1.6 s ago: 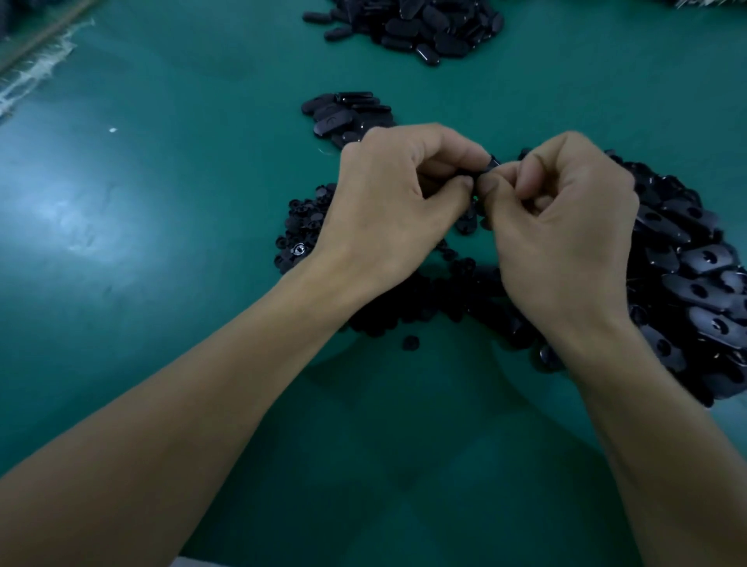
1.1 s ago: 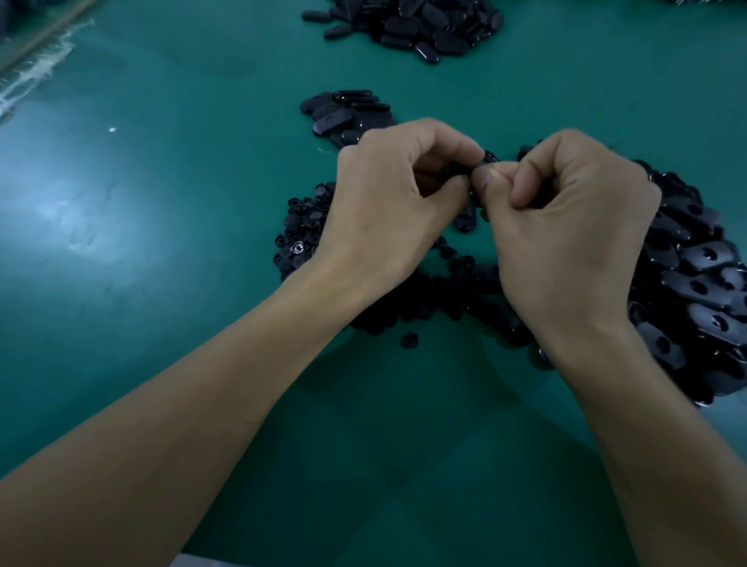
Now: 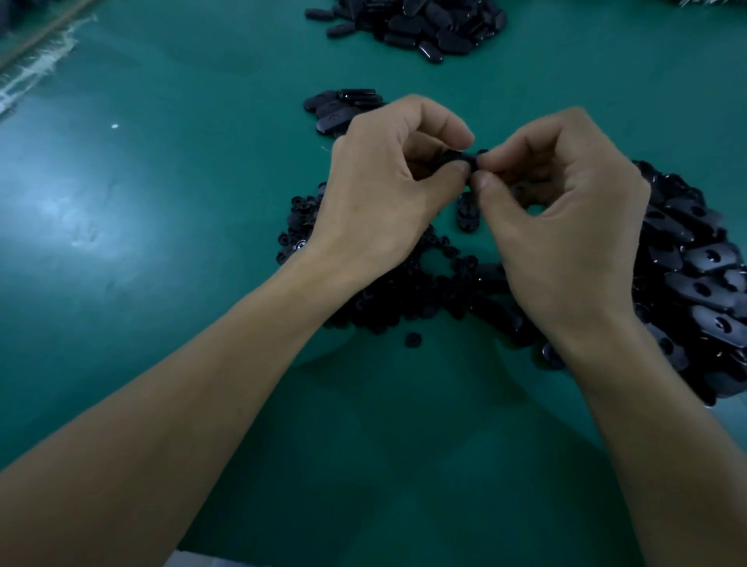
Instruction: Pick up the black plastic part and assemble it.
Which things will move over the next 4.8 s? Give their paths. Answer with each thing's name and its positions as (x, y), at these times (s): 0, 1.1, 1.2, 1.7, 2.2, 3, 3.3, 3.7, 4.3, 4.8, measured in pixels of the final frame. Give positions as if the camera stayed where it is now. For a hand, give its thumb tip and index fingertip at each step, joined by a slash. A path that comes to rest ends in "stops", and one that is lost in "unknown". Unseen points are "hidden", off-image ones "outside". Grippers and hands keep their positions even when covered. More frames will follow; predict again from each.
black oval plastic part: (456, 161) (466, 173) (465, 174) (396, 108) (380, 120) (376, 116) stops
black oval plastic part: hidden hidden hidden hidden hidden hidden hidden hidden (533, 198) (491, 151)
left hand: (460, 170)/(465, 147) (462, 191)/(468, 165) (461, 188)/(467, 162) (390, 112)/(389, 99) (372, 114)/(370, 101) (424, 131)/(432, 136) (440, 157)/(446, 164) (444, 169)/(448, 183) (441, 171)/(447, 183) (471, 160)/(474, 150)
right hand: (487, 169)/(500, 160) (478, 181)/(484, 164) (476, 183)/(482, 167) (516, 191)/(531, 159) (507, 205)/(537, 151) (503, 208)/(531, 173) (513, 202)/(522, 197) (529, 197)/(549, 183) (534, 205)/(535, 188) (510, 151)/(494, 141)

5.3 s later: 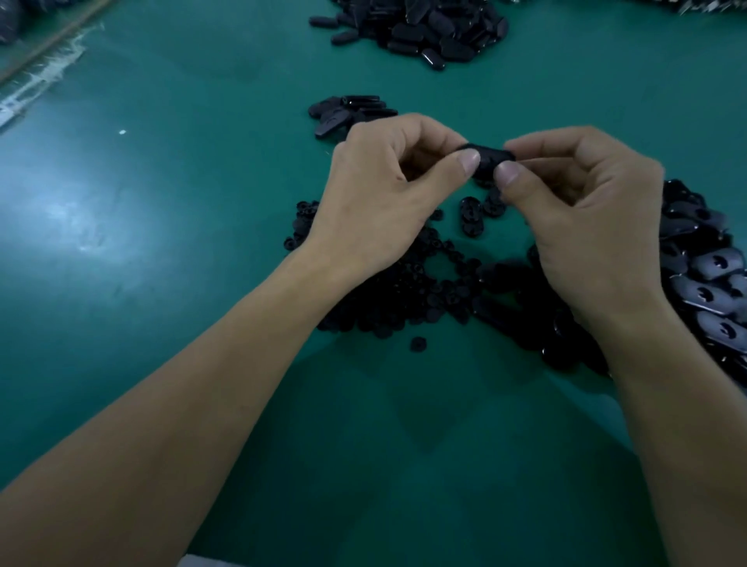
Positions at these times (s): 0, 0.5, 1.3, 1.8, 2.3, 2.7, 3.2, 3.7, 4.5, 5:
black oval plastic part: (487, 159) (476, 167) (448, 160) (444, 159) (458, 163) (469, 175) (473, 178) (471, 176) (454, 171) (465, 169)
left hand: (469, 153)/(467, 164) (460, 159)/(467, 161) (440, 156)/(439, 129) (429, 158)/(439, 136) (447, 171)/(463, 148) (461, 187)/(481, 163) (455, 188)/(477, 163) (458, 185)/(478, 162) (451, 174)/(467, 155) (458, 180)/(465, 156)
right hand: (499, 160)/(512, 144) (495, 168)/(495, 145) (440, 239)/(435, 232) (456, 232)/(436, 225) (481, 184)/(465, 167) (489, 174)/(488, 166) (491, 183)/(535, 186) (491, 181)/(539, 199) (481, 176)/(497, 180) (477, 179)/(475, 158)

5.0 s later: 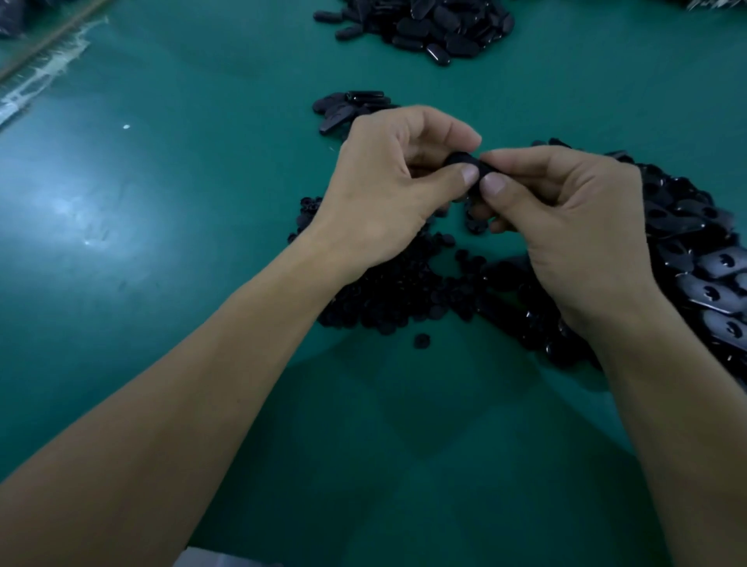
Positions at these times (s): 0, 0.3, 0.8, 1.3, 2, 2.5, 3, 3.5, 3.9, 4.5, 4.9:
black oval plastic part: (470, 166) (470, 170) (472, 173) (469, 170) (384, 113) (386, 124) hidden hidden hidden hidden hidden
black oval plastic part: hidden hidden hidden hidden hidden hidden (511, 165) (488, 167) (481, 167) (452, 181) (426, 138)
left hand: (463, 177)/(471, 153) (465, 182)/(474, 159) (468, 183)/(474, 162) (470, 187)/(473, 159) (381, 107)/(391, 91) (383, 114)/(375, 110) (477, 160)/(475, 158) (472, 176)/(478, 156) (459, 170)/(470, 153) (477, 157)/(481, 155) (427, 118)/(413, 123)
right hand: (482, 176)/(481, 155) (480, 182)/(484, 164) (479, 185)/(484, 166) (479, 180)/(485, 165) (528, 214)/(541, 190) (559, 191)/(554, 196) (533, 153)/(532, 126) (500, 157)/(511, 157) (501, 159)/(503, 161) (480, 176)/(511, 105) (425, 248)/(433, 224)

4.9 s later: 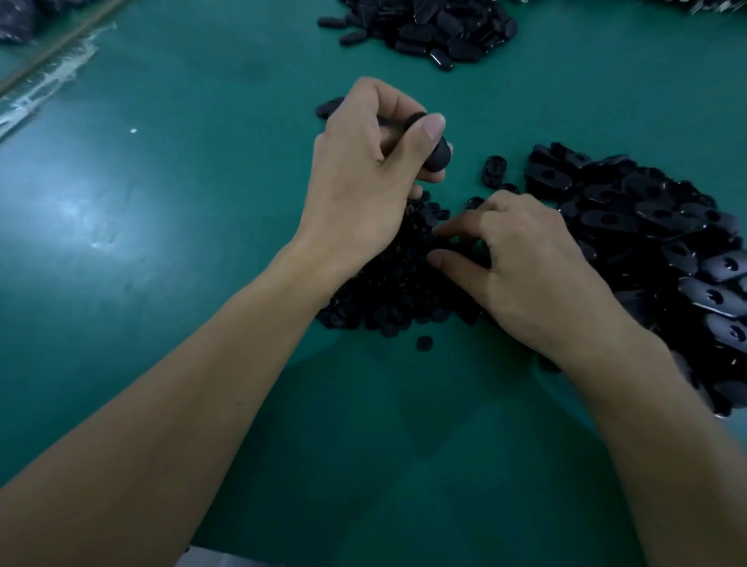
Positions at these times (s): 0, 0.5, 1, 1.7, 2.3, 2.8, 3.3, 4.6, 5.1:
black oval plastic part: (430, 141) (443, 155) (460, 150) (480, 164) (480, 172) (478, 175) (480, 174) (469, 166) (469, 175)
small round black plastic insert: hidden (446, 219) (473, 199) (478, 187) hidden hidden hidden hidden hidden
left hand: (430, 122)/(417, 127) (442, 134)/(438, 137) (438, 154)/(446, 140) (454, 150)/(465, 148) (459, 169)/(473, 154) (465, 179)/(482, 163) (466, 178)/(486, 162) (468, 182)/(464, 153) (470, 192)/(468, 165)
right hand: (429, 250)/(436, 227) (452, 217)/(443, 217) (476, 196)/(475, 191) (487, 175)/(486, 138) (482, 173)/(501, 161) (493, 183)/(545, 177) (491, 183)/(541, 178) (483, 171)/(487, 161) (479, 188)/(489, 176)

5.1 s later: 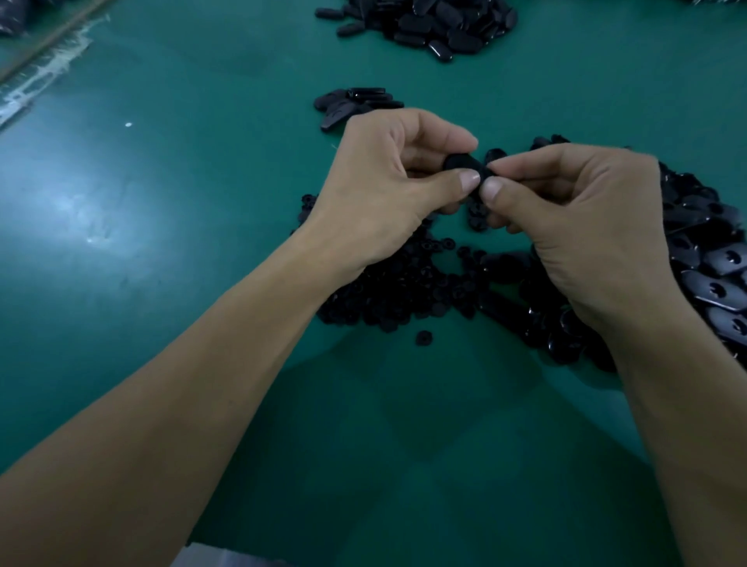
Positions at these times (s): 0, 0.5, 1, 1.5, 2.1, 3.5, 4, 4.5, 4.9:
left hand: (470, 184)/(468, 158) (466, 183)/(466, 156) (468, 187)/(470, 160) (467, 188)/(469, 162) (464, 188)/(467, 164) (467, 172)/(472, 155) (472, 178)/(482, 157) (469, 176)/(485, 150) (471, 182)/(487, 153)
right hand: (479, 180)/(489, 168) (475, 179)/(487, 162) (478, 179)/(490, 169) (481, 178)/(490, 171) (477, 181)/(487, 172) (489, 161)/(492, 152) (497, 160)/(500, 149) (489, 164)/(494, 154) (484, 173)/(494, 166)

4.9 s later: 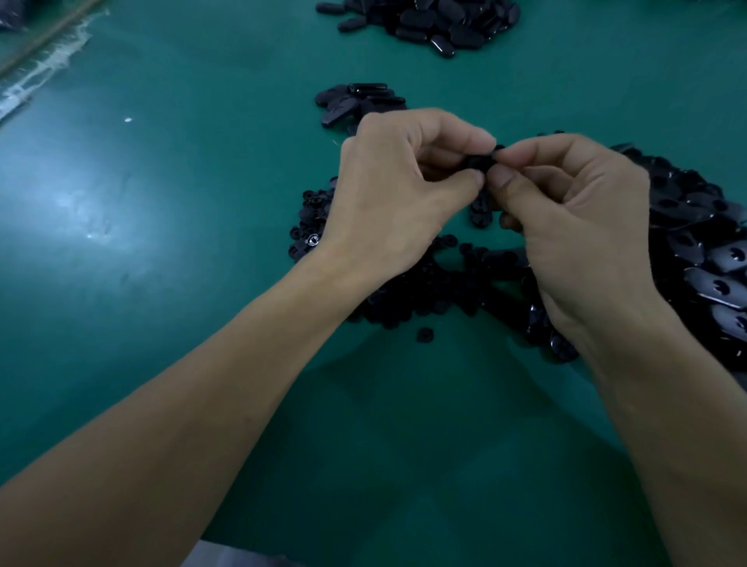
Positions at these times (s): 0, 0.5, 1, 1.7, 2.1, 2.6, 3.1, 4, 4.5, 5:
black oval plastic part: (479, 163) (477, 161) (476, 160) (459, 159) (469, 158) (474, 160) (475, 164) (399, 96) (390, 116) hidden
left hand: (473, 179)/(490, 148) (470, 178)/(489, 147) (467, 179)/(488, 149) (459, 165)/(472, 143) (462, 167)/(482, 142) (469, 174)/(469, 148) (471, 181)/(473, 158) (392, 94)/(386, 63) (389, 104)/(375, 97) (433, 114)/(439, 112)
right hand: (486, 169)/(497, 162) (497, 160)/(494, 143) (494, 163)/(491, 151) (479, 171)/(496, 165) (500, 158)/(493, 125) (488, 167)/(496, 160) (486, 172)/(498, 167) (533, 198)/(549, 175) (553, 215)/(555, 212) (574, 160)/(559, 149)

